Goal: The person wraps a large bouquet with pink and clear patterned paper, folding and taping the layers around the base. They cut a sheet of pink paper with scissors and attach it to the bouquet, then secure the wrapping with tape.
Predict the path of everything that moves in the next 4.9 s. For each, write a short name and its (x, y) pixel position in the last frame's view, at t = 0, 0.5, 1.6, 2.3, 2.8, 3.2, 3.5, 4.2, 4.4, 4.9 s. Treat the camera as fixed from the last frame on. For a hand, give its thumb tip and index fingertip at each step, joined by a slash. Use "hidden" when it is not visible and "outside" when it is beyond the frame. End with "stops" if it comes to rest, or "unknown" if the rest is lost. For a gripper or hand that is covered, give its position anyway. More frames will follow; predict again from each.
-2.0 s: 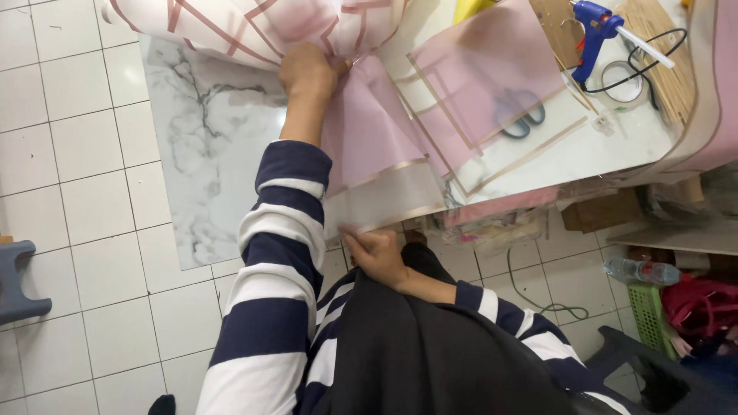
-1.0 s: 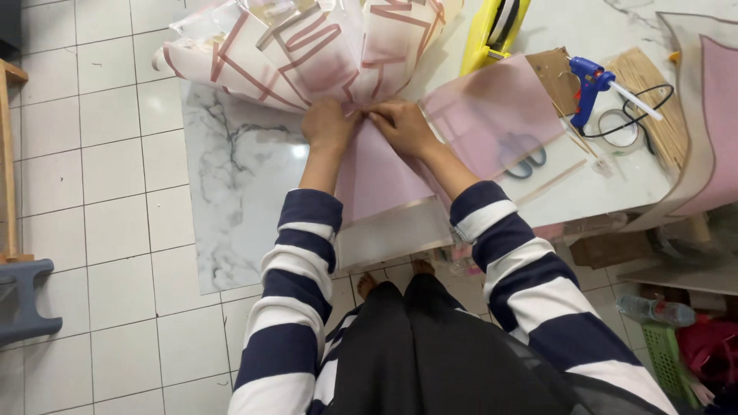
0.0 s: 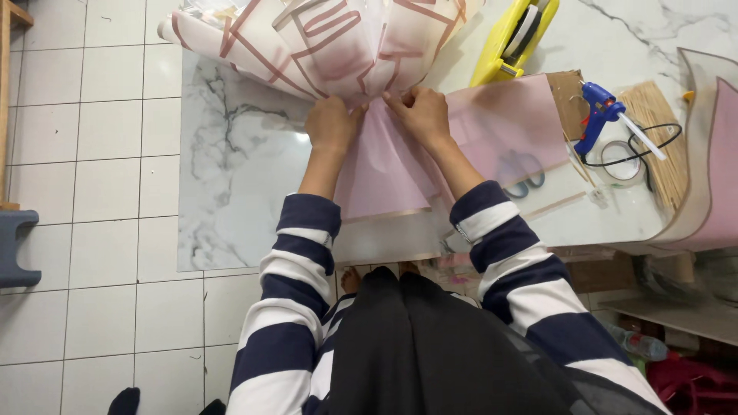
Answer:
left hand: (362, 108)/(341, 113) (346, 114)/(340, 126) (347, 122)/(340, 128) (363, 116)/(360, 102) (374, 109)/(372, 115) (350, 105)/(348, 105) (336, 109)/(333, 110) (340, 110)/(333, 113) (337, 112)/(323, 111) (365, 111)/(368, 100)
right hand: (384, 96)/(399, 107) (374, 103)/(404, 101) (394, 98)/(398, 110) (385, 125)/(383, 105) (397, 113)/(401, 110) (382, 103)/(384, 99) (369, 99)/(373, 94) (373, 101)/(377, 96) stops

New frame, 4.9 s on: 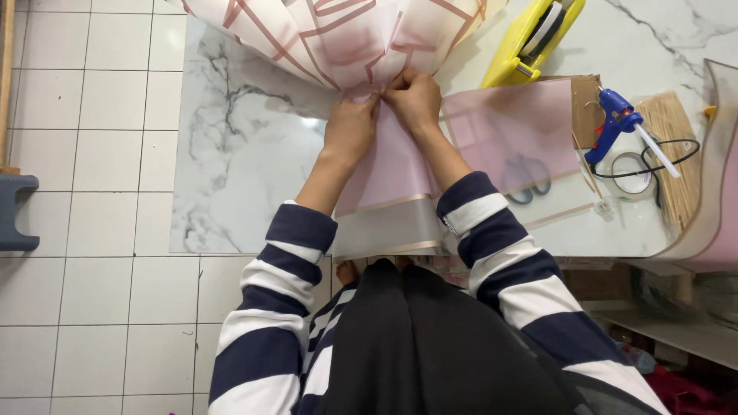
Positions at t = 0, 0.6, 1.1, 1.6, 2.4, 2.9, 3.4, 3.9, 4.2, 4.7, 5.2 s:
bouquet wrapped in patterned paper: (357, 38) (358, 40) (363, 30) (366, 16) (365, 21) (362, 24) (362, 25) (357, 28) stops
folded pink wrapping sheet with translucent border: (390, 179) (388, 175) (406, 173) (403, 174) (400, 177) (392, 180) stops
left hand: (375, 105)/(379, 93) (375, 109)/(373, 103) (394, 100)/(383, 97) (388, 105)/(380, 104) (390, 111)/(377, 107) (388, 115)/(376, 110) (386, 115)/(375, 110) (384, 119)/(375, 111) (382, 124)/(377, 108) stops
right hand: (382, 93)/(392, 95) (433, 277)/(446, 286) (376, 240)/(368, 270) (564, 53)/(558, 58) (522, 71)/(510, 83) (522, 74)/(511, 83) (519, 84)/(514, 88) (421, 102)/(401, 67) (381, 94)/(383, 70) (388, 94)/(398, 66) (393, 104)/(387, 94)

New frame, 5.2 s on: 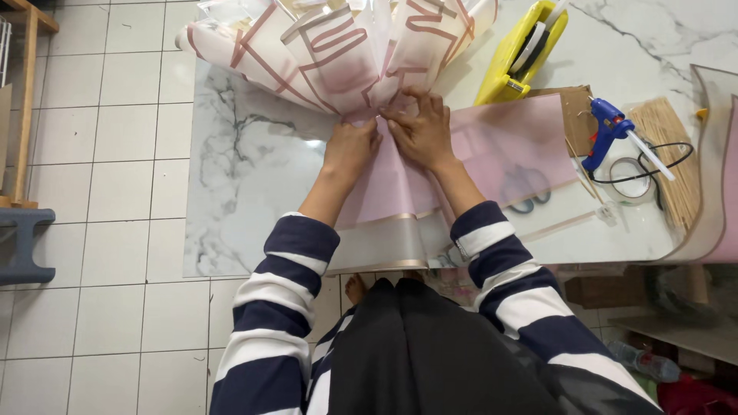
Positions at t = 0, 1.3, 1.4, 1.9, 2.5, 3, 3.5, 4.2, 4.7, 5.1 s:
folded pink wrapping sheet with translucent border: (390, 196) (401, 191) (402, 192) (402, 192) (405, 193) (397, 199) (386, 193) (386, 191) (395, 187) (399, 186)
left hand: (378, 138)/(374, 122) (384, 129)/(377, 128) (383, 129)/(376, 126) (385, 133)/(376, 120) (390, 134)/(375, 117) (392, 151)/(371, 136) (350, 114)/(335, 113) (343, 111)/(345, 114) (344, 107)/(347, 110) (349, 104)/(349, 108)
right hand: (388, 122)/(382, 113) (516, 67)/(520, 68) (520, 73)/(527, 75) (513, 86)/(508, 98) (483, 94)/(486, 89) (342, 122)/(331, 96) (353, 120)/(354, 104) (354, 117)/(352, 107) (387, 101)/(425, 91) (380, 103)/(397, 102)

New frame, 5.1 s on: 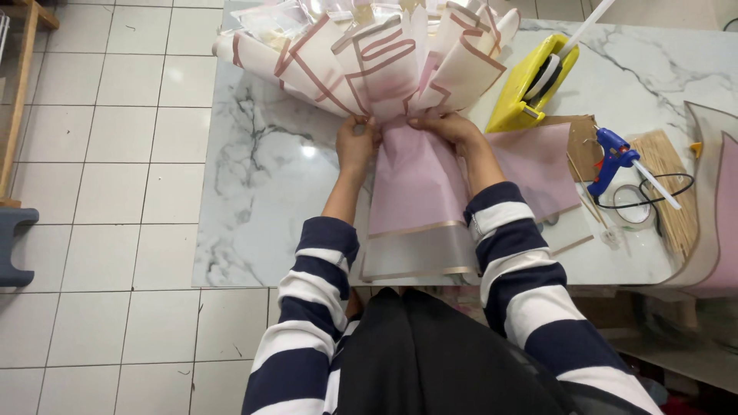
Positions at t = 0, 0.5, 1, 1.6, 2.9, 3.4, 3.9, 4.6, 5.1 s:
bouquet wrapped in patterned paper: (381, 62) (462, 32) (480, 31) (495, 34) (493, 63) (474, 55) (451, 61) (430, 54) (423, 54)
folded pink wrapping sheet with translucent border: (417, 202) (458, 200) (457, 196) (446, 198) (448, 229) (454, 223) (455, 234) (441, 215) (424, 211)
left hand: (374, 119)/(374, 123) (422, 104)/(410, 96) (440, 114)/(436, 102) (436, 98)/(435, 94) (456, 135)/(432, 131) (374, 138)/(373, 138) (355, 172)/(344, 170) (378, 115)/(387, 129) (396, 124)/(383, 120)
right hand: (404, 120)/(418, 120) (450, 74)/(443, 77) (464, 95)/(468, 87) (466, 90)/(467, 77) (471, 124)/(474, 103) (474, 121)/(479, 103) (463, 132)/(473, 107) (450, 118)/(456, 105) (438, 121)/(442, 115)

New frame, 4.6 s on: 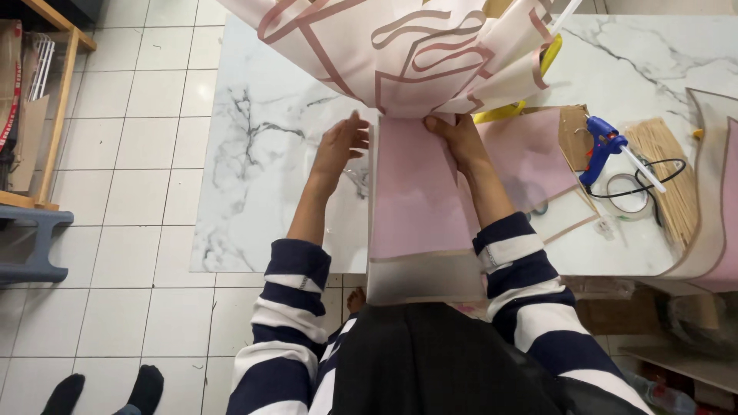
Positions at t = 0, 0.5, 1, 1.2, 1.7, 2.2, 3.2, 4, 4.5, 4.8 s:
bouquet wrapped in patterned paper: (404, 53) (395, 53) (416, 43) (401, 42) (400, 41) (384, 33) (398, 47) (401, 55) (421, 51) (411, 40)
folded pink wrapping sheet with translucent border: (422, 207) (405, 203) (394, 195) (408, 195) (433, 199) (434, 204) (446, 209) (451, 228) (451, 234) (444, 223)
left hand: (355, 111)/(369, 126) (375, 120)/(364, 117) (378, 113)/(372, 106) (380, 116)/(360, 108) (395, 94)/(402, 95) (422, 105)/(385, 104) (442, 106)/(405, 108) (430, 120)/(397, 114) (429, 123)/(426, 120) (421, 121)/(407, 115)
right hand: (425, 112)/(434, 101) (410, 115)/(419, 110) (415, 103)/(423, 107) (420, 104)/(418, 106) (415, 95)/(407, 99) (518, 82)/(514, 95) (502, 106)/(493, 117) (474, 135)/(463, 128) (460, 129)/(419, 110) (584, 51)/outside

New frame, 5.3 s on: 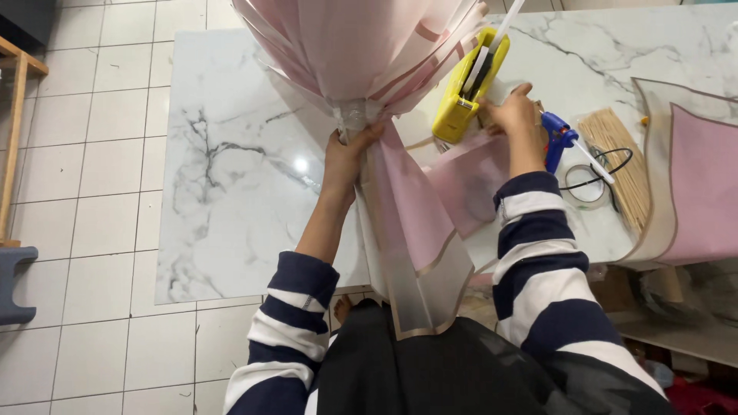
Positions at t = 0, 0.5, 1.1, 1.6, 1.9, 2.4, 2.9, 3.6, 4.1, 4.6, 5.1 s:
bouquet wrapped in patterned paper: (355, 52) (355, 48) (355, 57) (357, 59) (369, 62) (366, 61) (359, 60) (360, 58) (361, 58) (364, 56) (374, 52)
folded pink wrapping sheet with translucent border: (413, 225) (418, 220) (415, 227) (420, 232) (424, 243) (424, 243) (429, 236) (428, 234) (431, 234) (424, 231) (424, 225)
left hand: (393, 119)/(363, 120) (397, 114)/(371, 116) (398, 123)/(369, 124) (394, 124)/(373, 125) (389, 139)/(391, 136) (389, 139)/(376, 129) (384, 137)/(367, 130) (407, 129)/(368, 127) (407, 128)/(365, 126) (411, 125)/(371, 123) (383, 118)/(374, 114)
right hand: (477, 99)/(516, 93) (458, 102)/(459, 111) (459, 108)/(455, 114) (444, 138)/(432, 125) (407, 132)/(401, 107) (399, 128)/(404, 116) (392, 121)/(396, 93) (418, 136)/(413, 129) (398, 126)/(408, 125) (399, 121)/(417, 133) (422, 101)/(426, 133)

